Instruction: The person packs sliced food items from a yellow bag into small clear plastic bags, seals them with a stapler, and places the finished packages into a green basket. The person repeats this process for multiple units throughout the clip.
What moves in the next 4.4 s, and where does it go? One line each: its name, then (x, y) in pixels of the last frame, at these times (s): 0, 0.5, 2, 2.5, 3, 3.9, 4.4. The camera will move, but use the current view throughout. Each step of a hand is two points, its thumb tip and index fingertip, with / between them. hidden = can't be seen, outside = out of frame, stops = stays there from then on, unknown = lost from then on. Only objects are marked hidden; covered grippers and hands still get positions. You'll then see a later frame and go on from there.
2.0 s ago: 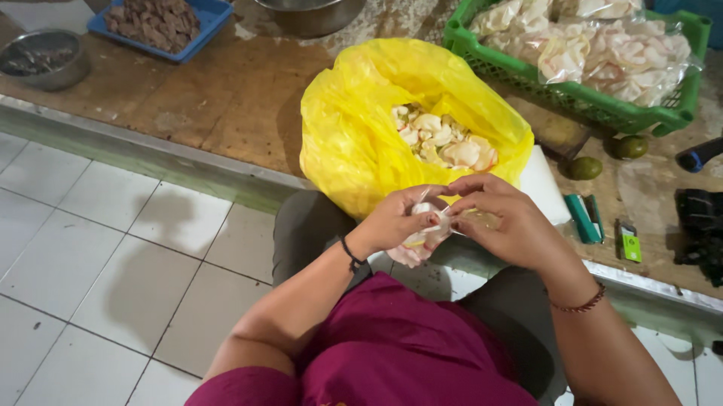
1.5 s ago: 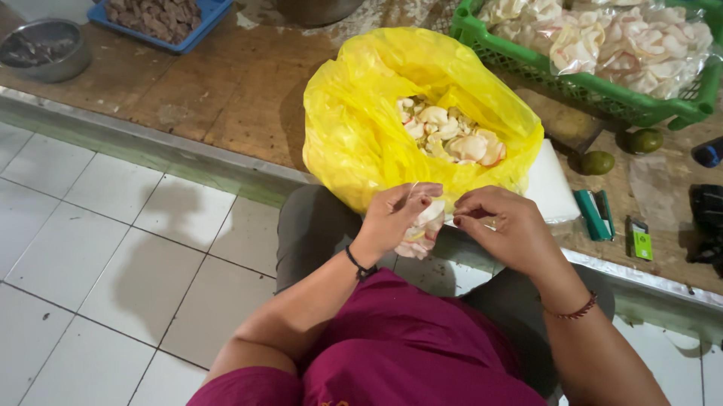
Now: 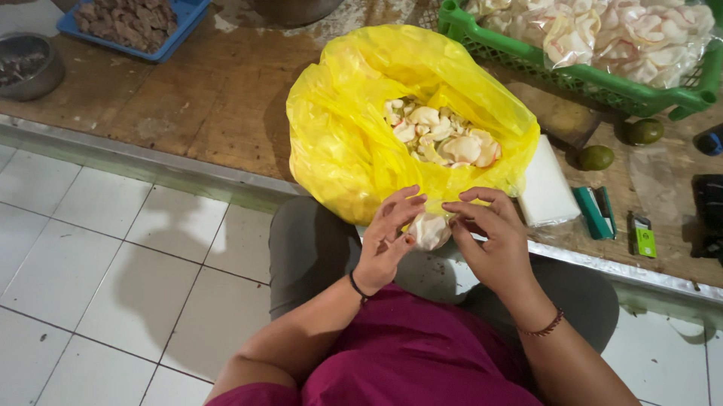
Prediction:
small clear bag of sliced crackers: (428, 230) (424, 233) (423, 237) (416, 247) (425, 252) (424, 263) (422, 262)
left hand: (415, 239)/(423, 211) (414, 242)/(414, 221) (428, 243)/(433, 222) (412, 226)/(421, 222) (416, 227)/(416, 208) (433, 234)/(438, 214) (438, 243)/(438, 231)
right hand: (454, 224)/(449, 208) (454, 226)/(452, 221) (455, 233)/(461, 210) (474, 231)/(483, 213) (454, 234)/(455, 229) (462, 240)/(464, 239) (464, 248)/(466, 246)

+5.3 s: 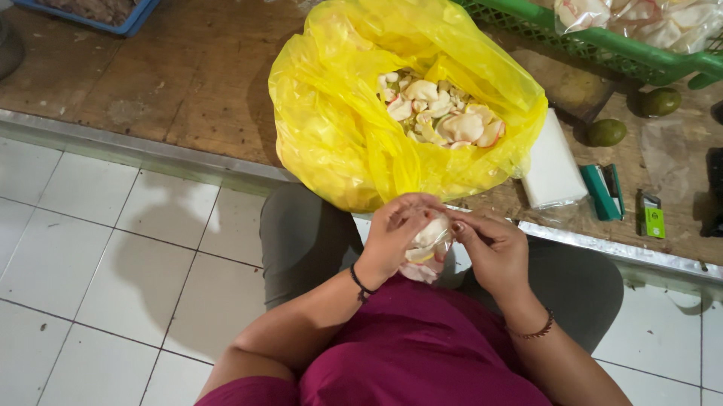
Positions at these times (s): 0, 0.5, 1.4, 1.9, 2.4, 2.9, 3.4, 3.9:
small clear bag of sliced crackers: (427, 248) (427, 251) (431, 252) (433, 246) (434, 246) (433, 245) (430, 258) (430, 268)
left hand: (431, 216)/(436, 204) (420, 209)/(421, 204) (423, 221)/(424, 216) (416, 218)/(417, 214) (418, 217)/(417, 213) (422, 217)/(423, 214) (435, 228)/(441, 222) (438, 228)/(445, 223)
right hand: (457, 227)/(452, 211) (460, 231)/(455, 216) (467, 232)/(462, 222) (468, 232)/(463, 225) (470, 231)/(467, 222) (466, 234)/(465, 226) (467, 236)/(465, 226) (460, 242)/(452, 222)

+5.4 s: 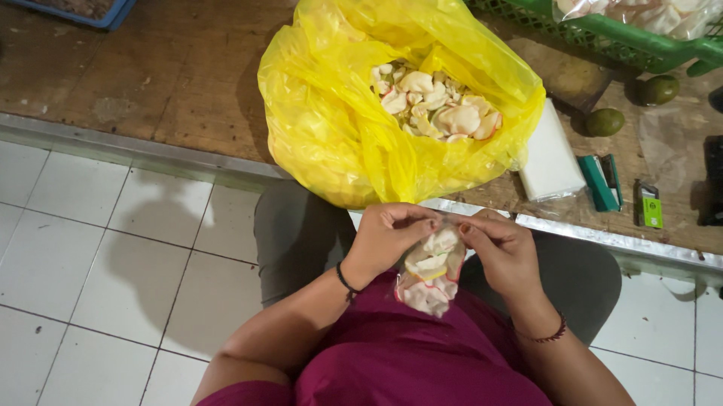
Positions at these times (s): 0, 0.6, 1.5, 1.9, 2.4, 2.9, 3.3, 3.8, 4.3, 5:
small clear bag of sliced crackers: (430, 271) (435, 268) (435, 294) (427, 275) (440, 263) (430, 269) (429, 263) (446, 240) (460, 228) (482, 224)
teal stapler: (600, 183) (600, 183) (600, 183) (600, 183) (600, 183) (600, 183) (600, 183) (600, 183) (605, 183) (552, 228)
left hand: (431, 226)/(437, 218) (434, 226)/(441, 221) (426, 241)/(433, 242) (434, 237)/(425, 236) (445, 237)/(435, 231) (451, 252)/(451, 237) (443, 242)/(444, 236) (465, 210)/(466, 209) (475, 202)/(477, 198) (501, 219)/(501, 212)
right hand: (464, 233)/(454, 218) (473, 239)/(461, 220) (481, 254)/(469, 254) (472, 258)/(459, 248) (477, 249)/(474, 232) (461, 250)/(462, 241) (460, 247)/(461, 237) (558, 192)/(560, 181) (602, 191)/(613, 186) (524, 259)/(535, 214)

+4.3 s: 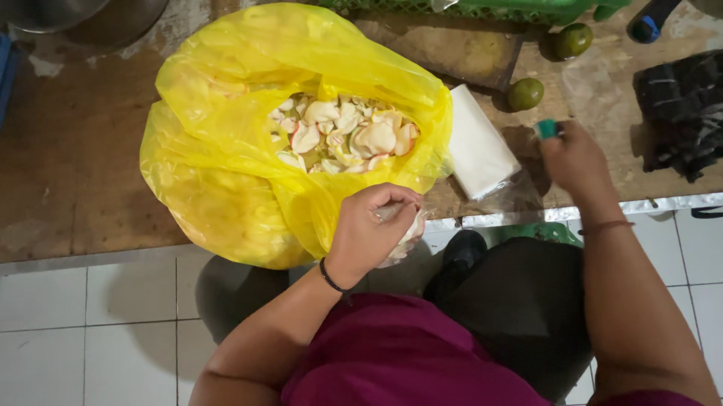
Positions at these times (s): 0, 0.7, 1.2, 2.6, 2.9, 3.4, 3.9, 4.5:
small clear bag of sliced crackers: (407, 237) (420, 234) (426, 236) (434, 257) (436, 259) (456, 239) hidden hidden
teal stapler: (549, 132) (477, 234) (470, 235) (487, 216) (491, 218) (488, 239) (471, 237) (468, 235)
left hand: (414, 206)/(415, 200) (438, 224)/(435, 217) (442, 230)/(439, 223) (448, 220)/(450, 213) (444, 218)/(446, 213) (450, 227)/(455, 221) (448, 237)/(454, 227) (443, 231)/(448, 224)
right hand: (550, 139)/(561, 129) (472, 258)/(470, 209) (471, 255)/(477, 222) (476, 228)/(476, 198) (477, 231)/(477, 201) (482, 258)/(483, 211) (465, 252)/(482, 224) (459, 255)/(472, 214)

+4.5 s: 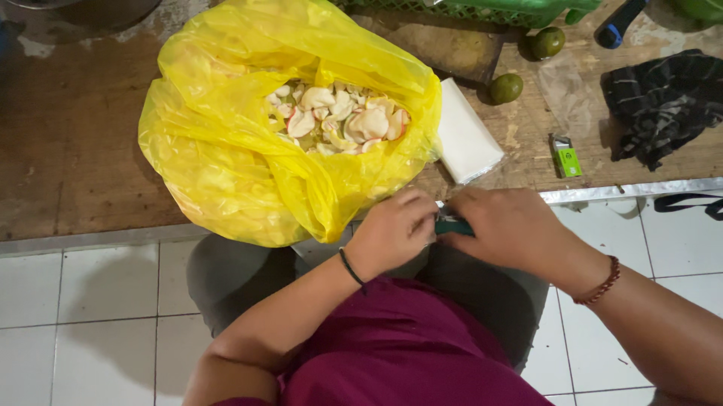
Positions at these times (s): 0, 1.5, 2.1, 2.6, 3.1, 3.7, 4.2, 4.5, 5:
small clear bag of sliced crackers: hidden (433, 244) (448, 227) (467, 218) (478, 227) (489, 228) (485, 227) (482, 227) (444, 231)
teal stapler: (454, 221) (466, 212) (511, 207) (501, 218) (515, 220) (528, 224) (526, 226) (522, 226) (508, 174)
left hand: (430, 221)/(435, 214) (436, 213)/(440, 205) (442, 206)/(446, 200) (460, 208)/(469, 205) (471, 214)/(482, 210) (490, 215)/(488, 213) (488, 245)/(504, 204) (490, 244)/(499, 214) (455, 213)/(459, 202)
right hand: (445, 243)/(457, 205) (453, 221)/(456, 197) (501, 230)/(506, 190) (492, 232)/(497, 204) (497, 235)/(511, 217) (509, 237)/(524, 223) (509, 241)/(514, 220) (504, 241)/(516, 225) (491, 187)/(498, 158)

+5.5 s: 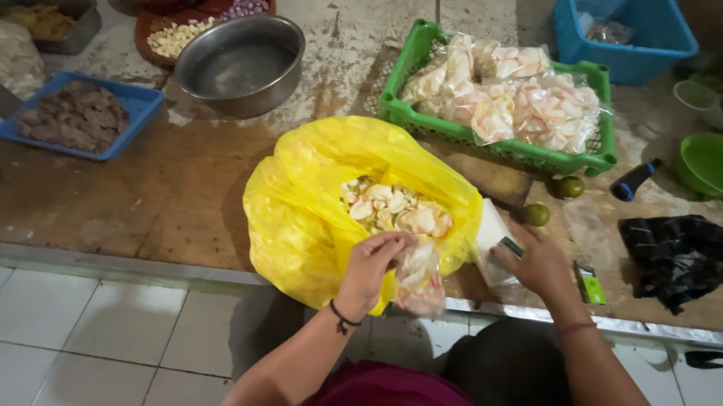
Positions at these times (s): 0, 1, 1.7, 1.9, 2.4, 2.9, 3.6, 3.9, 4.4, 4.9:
small clear bag of sliced crackers: (418, 276) (410, 252) (462, 83) (470, 76) (470, 76) hidden hidden hidden hidden hidden
teal stapler: (508, 248) (508, 256) (508, 256) (508, 256) (508, 256) (528, 258) (552, 264) (552, 272) stops
left hand: (399, 243)/(410, 242) (380, 231)/(384, 227) (388, 253)/(387, 229) (381, 249)/(381, 229) (406, 260)/(404, 239) (414, 296)/(425, 272) (478, 332)/(494, 304) (485, 298)/(492, 279) (485, 314)/(486, 274) (486, 304)/(508, 285)
right hand: (494, 253)/(506, 222) (425, 289)/(424, 262) (467, 94)/(480, 89) (456, 112)/(467, 93) (567, 236)/(567, 232) (524, 266)/(534, 239) (540, 279)/(559, 264) (544, 297)/(546, 292) (498, 316)/(496, 307) (507, 313)/(502, 301)

